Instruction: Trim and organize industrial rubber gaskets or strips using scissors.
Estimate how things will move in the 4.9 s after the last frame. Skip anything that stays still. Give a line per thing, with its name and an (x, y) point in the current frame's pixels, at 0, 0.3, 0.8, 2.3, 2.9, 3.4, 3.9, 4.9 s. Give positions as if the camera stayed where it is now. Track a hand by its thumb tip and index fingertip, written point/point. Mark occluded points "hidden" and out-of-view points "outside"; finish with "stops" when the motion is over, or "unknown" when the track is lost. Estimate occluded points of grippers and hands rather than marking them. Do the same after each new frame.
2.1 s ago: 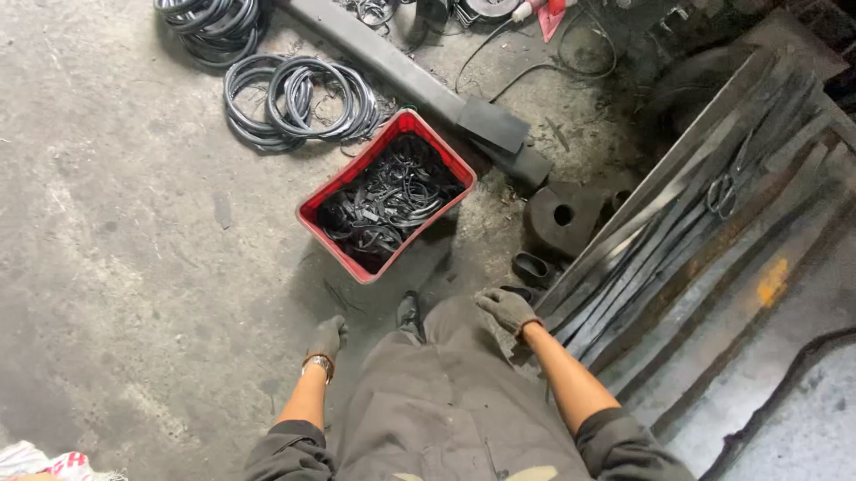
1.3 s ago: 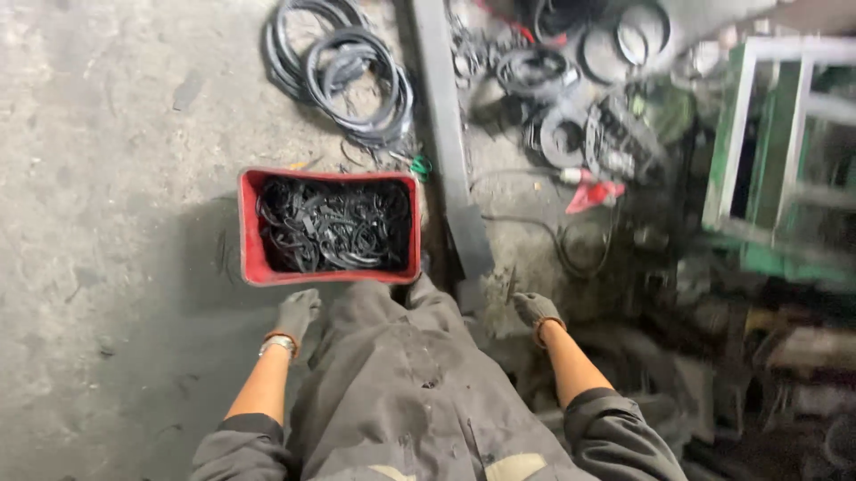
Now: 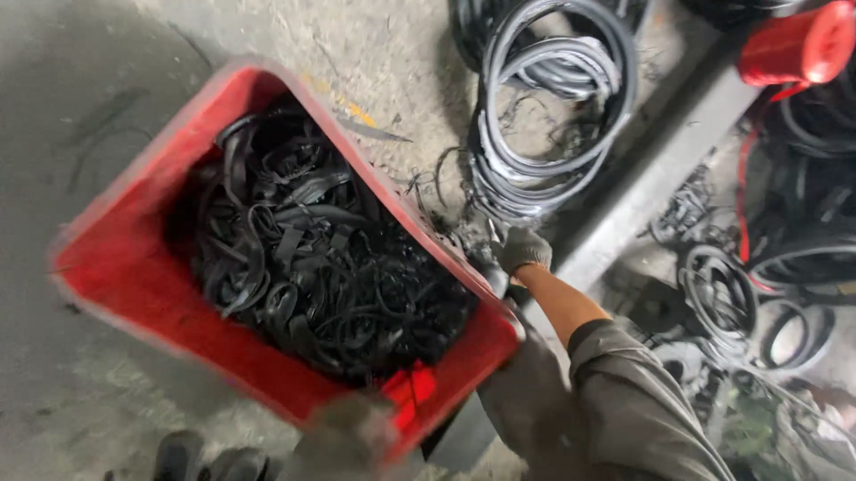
green-handled scissors: (519, 301) (508, 283) hidden (531, 72) (491, 144) (530, 205) outside (393, 432)
black rubber ring gasket: hidden hidden hidden (557, 3) (529, 53) (559, 72) (794, 399) outside
right hand: (493, 246)/(510, 245) (493, 237)/(503, 234) (486, 247)/(510, 249) (474, 64)/(481, 53) (458, 129)/(459, 114) (500, 58)/(491, 39) outside (356, 379)/(370, 341)

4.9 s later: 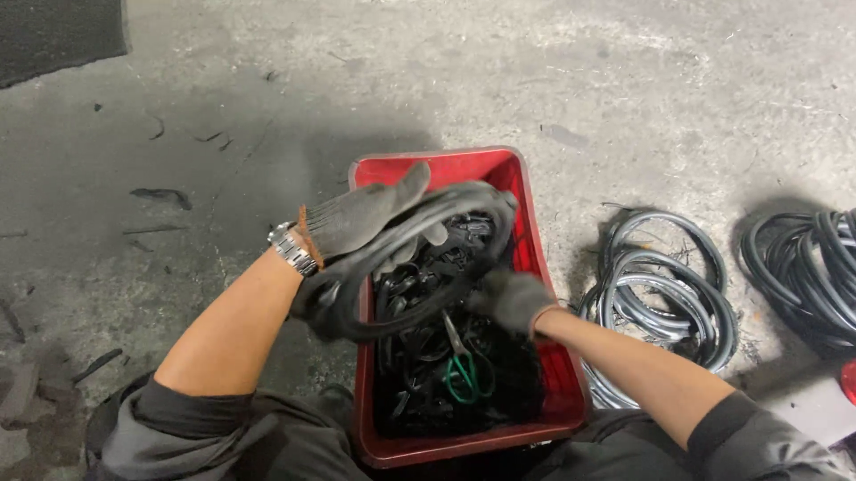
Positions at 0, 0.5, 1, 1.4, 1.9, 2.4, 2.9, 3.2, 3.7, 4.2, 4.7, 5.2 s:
black rubber ring gasket: (408, 265) (438, 259) (508, 281) (509, 286) (514, 290) (512, 282) (499, 266) (482, 279) (567, 262) (543, 271) (501, 300) (503, 313)
left hand: (413, 167)/(434, 244) (436, 231)/(410, 262) (484, 226)/(483, 213) (532, 259)/(526, 248) (395, 203)/(391, 203) (467, 220)/(469, 207) (441, 192)/(438, 194) (487, 216)/(489, 217) (381, 201)/(371, 204) (514, 199)/(518, 163) (520, 206)/(507, 210) (487, 160)/(494, 182)
right hand: (472, 292)/(489, 290) (522, 280)/(528, 241) (533, 290)/(544, 272) (518, 291)/(530, 276) (564, 286)/(570, 271) (564, 283)/(561, 261) (555, 266)/(561, 252) (493, 290)/(510, 281) (634, 267)/(635, 254) (590, 273)/(594, 263) (537, 267)/(545, 273) (519, 280)/(535, 285)

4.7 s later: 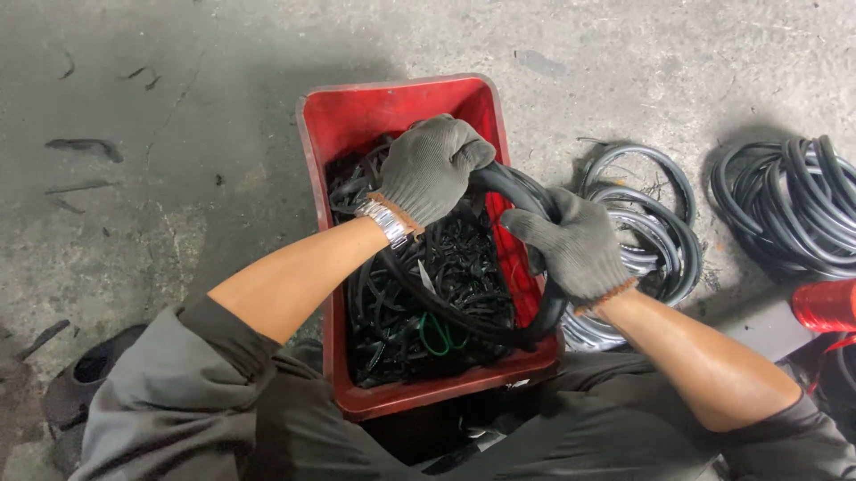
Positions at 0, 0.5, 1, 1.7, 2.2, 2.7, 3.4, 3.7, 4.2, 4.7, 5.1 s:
black rubber ring gasket: (471, 254) (474, 266) (483, 253) (482, 267) (543, 251) (547, 213) (479, 227) (458, 267) (543, 225) (546, 213) (558, 212)
left hand: (490, 147)/(476, 152) (453, 94)/(461, 120) (482, 158)/(474, 155) (486, 126)/(469, 145) (358, 158)/(349, 172) (459, 183)/(432, 127) (422, 148)/(419, 148) (486, 175)/(487, 176) (395, 201)/(381, 202) (419, 168)/(428, 159) (390, 193)/(398, 200)
right hand: (509, 217)/(518, 222) (490, 231)/(508, 235) (537, 215)/(536, 214) (481, 241)/(513, 238) (614, 243)/(616, 229) (631, 224)/(623, 217) (531, 251)/(541, 233) (503, 265)/(515, 246) (617, 225)/(618, 213) (645, 215)/(634, 205) (663, 204)/(654, 212)

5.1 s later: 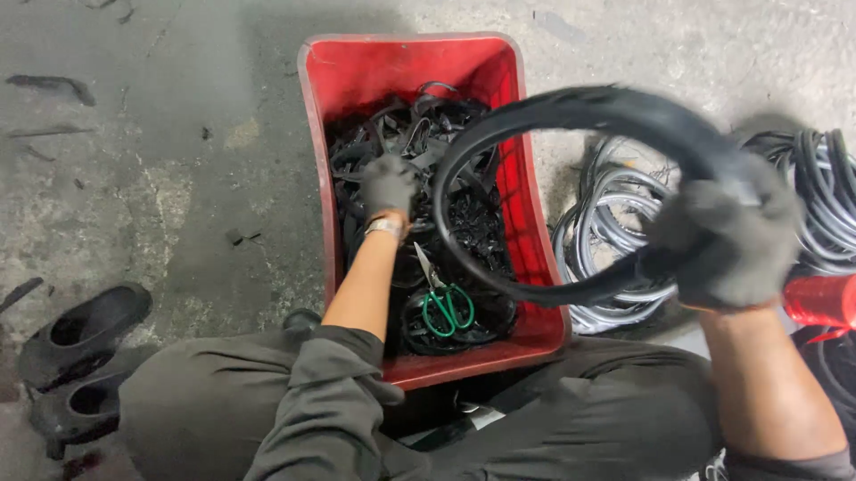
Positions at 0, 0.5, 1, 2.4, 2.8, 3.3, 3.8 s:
black rubber ring gasket: (588, 196) (648, 117) (509, 204) (667, 133) (604, 136) (545, 187) (550, 181)
left hand: (394, 157)/(400, 166) (438, 140)/(436, 135) (556, 176)/(551, 187) (482, 157)/(423, 149) (449, 90)/(408, 104) (542, 256)/(505, 253) (433, 270)/(436, 248)
right hand: (711, 199)/(696, 207) (800, 202)/(757, 229) (596, 201)/(599, 186) (834, 194)/(808, 208) (725, 222)/(710, 203) (626, 165)/(629, 160) (606, 187)/(610, 166)

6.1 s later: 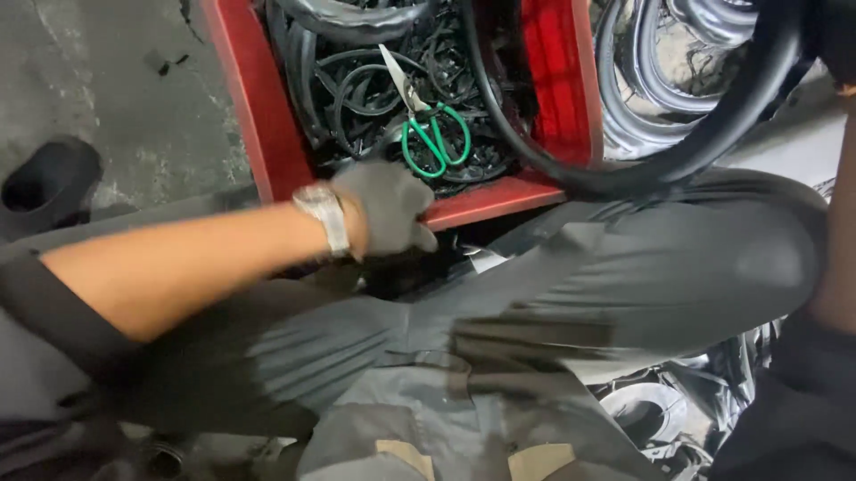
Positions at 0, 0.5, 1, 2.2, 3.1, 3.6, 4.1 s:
green-handled scissors: (424, 120) (424, 120) (424, 120) (528, 164) (488, 93) (466, 102) (466, 91)
black rubber ring gasket: (635, 67) (679, 41) outside outside outside outside outside
right hand: (801, 150)/(798, 145) outside (532, 41)/(564, 3) (561, 217)/(560, 209) (482, 144)/(529, 95) (453, 148)/(502, 115) (452, 142)/(504, 103)

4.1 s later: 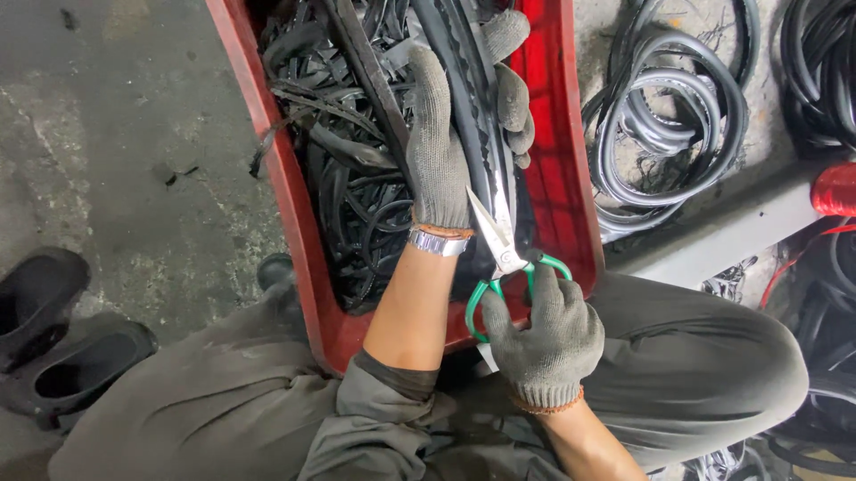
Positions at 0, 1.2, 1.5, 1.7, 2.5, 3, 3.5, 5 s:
green-handled scissors: (507, 265) (523, 264) (519, 246) (514, 241) (528, 239) (530, 227) (520, 205) (520, 272)
left hand: (416, 59)/(513, 37) (425, 61)/(526, 40) (426, 64)/(523, 40) (425, 64)/(522, 44) (437, 66)/(527, 50) (445, 69)/(544, 58) (438, 68)/(533, 51) (417, 71)/(509, 100)
right hand: (488, 294)/(533, 267) (504, 290)/(545, 257) (502, 274)/(550, 239) (496, 271)/(543, 236) (515, 268)/(552, 237) (511, 256)/(561, 226) (504, 241)/(552, 208) (501, 297)/(546, 266)

